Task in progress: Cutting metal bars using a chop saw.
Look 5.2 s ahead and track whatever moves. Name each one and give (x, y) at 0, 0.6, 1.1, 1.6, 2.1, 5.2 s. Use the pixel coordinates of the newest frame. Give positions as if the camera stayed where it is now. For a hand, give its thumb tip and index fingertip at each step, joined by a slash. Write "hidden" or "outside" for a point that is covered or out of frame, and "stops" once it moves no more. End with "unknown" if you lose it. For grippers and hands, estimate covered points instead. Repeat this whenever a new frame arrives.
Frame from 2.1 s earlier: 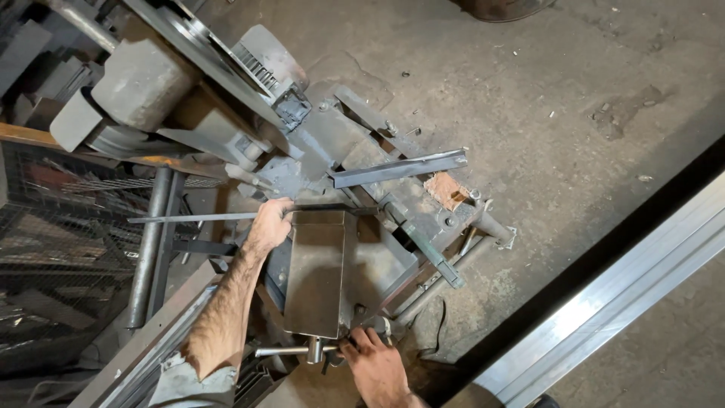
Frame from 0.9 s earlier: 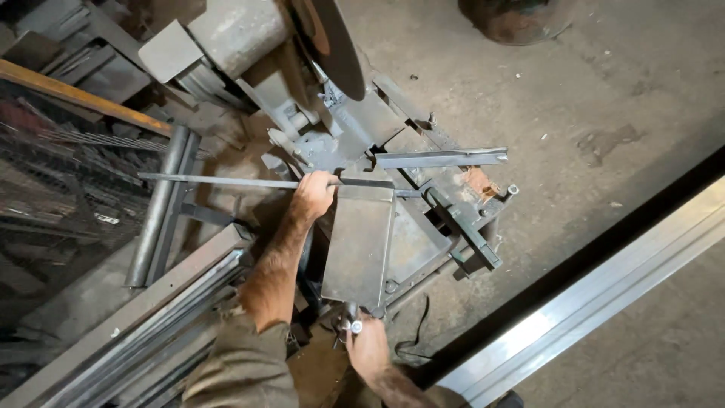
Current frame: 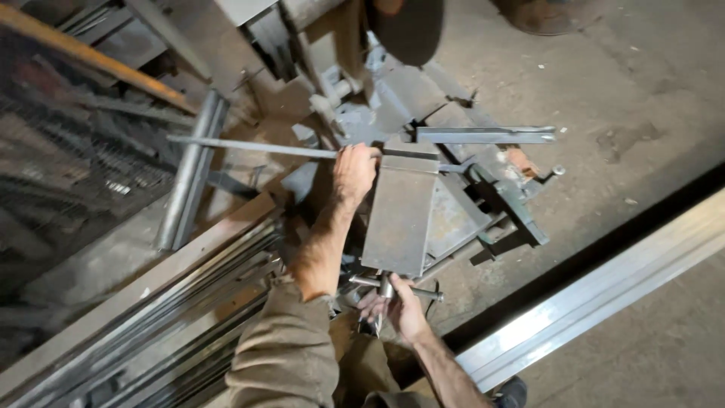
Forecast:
steel vise T-handle: (389, 288) (392, 283) (395, 277) (390, 285) (392, 282) (385, 265)
grey chop saw head with lever: (351, 23) (351, 23) (351, 23) (351, 23) (351, 23) outside
left hand: (375, 157)/(379, 156) (352, 244)/(361, 255) (345, 243)/(344, 245) (307, 261)/(340, 245) (308, 265)/(356, 248) outside/(634, 46)
right hand: (397, 275)/(373, 295) (430, 280)/(417, 294) (440, 274)/(441, 281) (447, 248)/(444, 242) (429, 278)/(448, 245) (677, 260)/(676, 252)

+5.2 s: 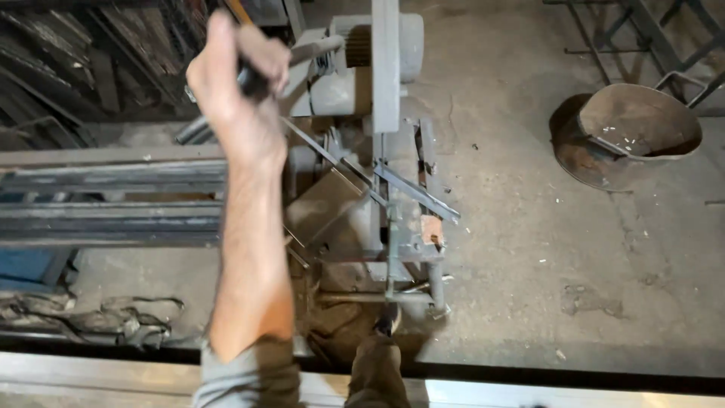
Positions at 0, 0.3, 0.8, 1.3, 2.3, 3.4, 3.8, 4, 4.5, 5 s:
grey chop saw head with lever: (376, 66) (392, 65) (380, 54) (390, 71) (394, 92) (392, 93) (397, 95) (395, 96) (394, 93) (391, 84)
short grey metal bar: (417, 193) (417, 193) (435, 187) (452, 191) (443, 185) (432, 180) (428, 180) (431, 177) (434, 176) (439, 167)
left hand: (214, 31)/(263, 74) (208, 113)/(280, 157) (347, 102)/(343, 81) (331, 149)/(284, 157) (330, 206)/(312, 221) (338, 209)/(315, 216) (340, 210)/(316, 213) (342, 210)/(315, 217) (331, 208)/(310, 215) (329, 194)/(310, 211)
right hand: (508, 399)/(516, 397) (479, 226)/(492, 214) (456, 198)/(461, 210) (479, 200)/(477, 208) (468, 190)/(475, 200) (458, 181)/(461, 181) (456, 180)/(460, 182) (456, 178)/(460, 178) (457, 174)/(465, 176) (465, 162)/(465, 165)

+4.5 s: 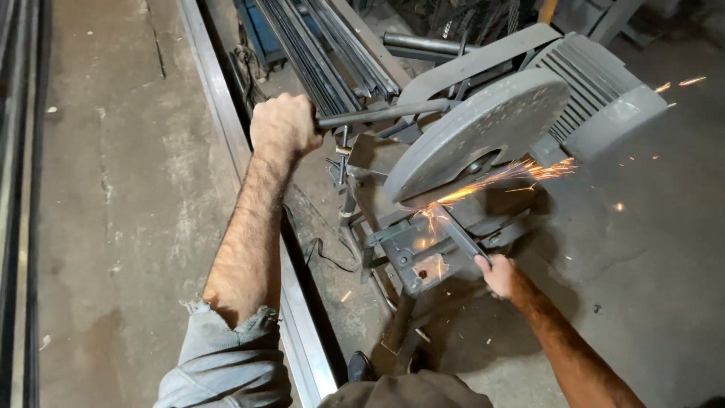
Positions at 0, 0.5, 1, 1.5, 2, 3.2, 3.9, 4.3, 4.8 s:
grey chop saw head with lever: (476, 130) (492, 123) (486, 123) stops
right hand: (477, 255)/(485, 267) (489, 252)/(491, 257) (494, 256)/(482, 224) (489, 254)/(482, 222) (480, 264)/(481, 222) stops

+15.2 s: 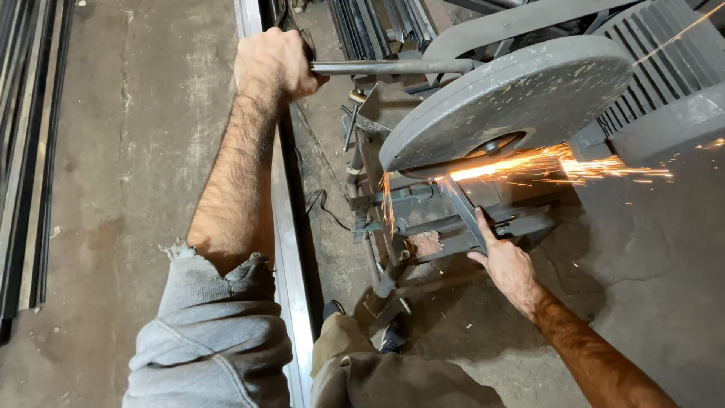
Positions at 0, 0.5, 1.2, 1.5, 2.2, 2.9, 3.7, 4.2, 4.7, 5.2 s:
right hand: (470, 255)/(482, 208) (466, 256)/(482, 209) (468, 240)/(476, 207) stops

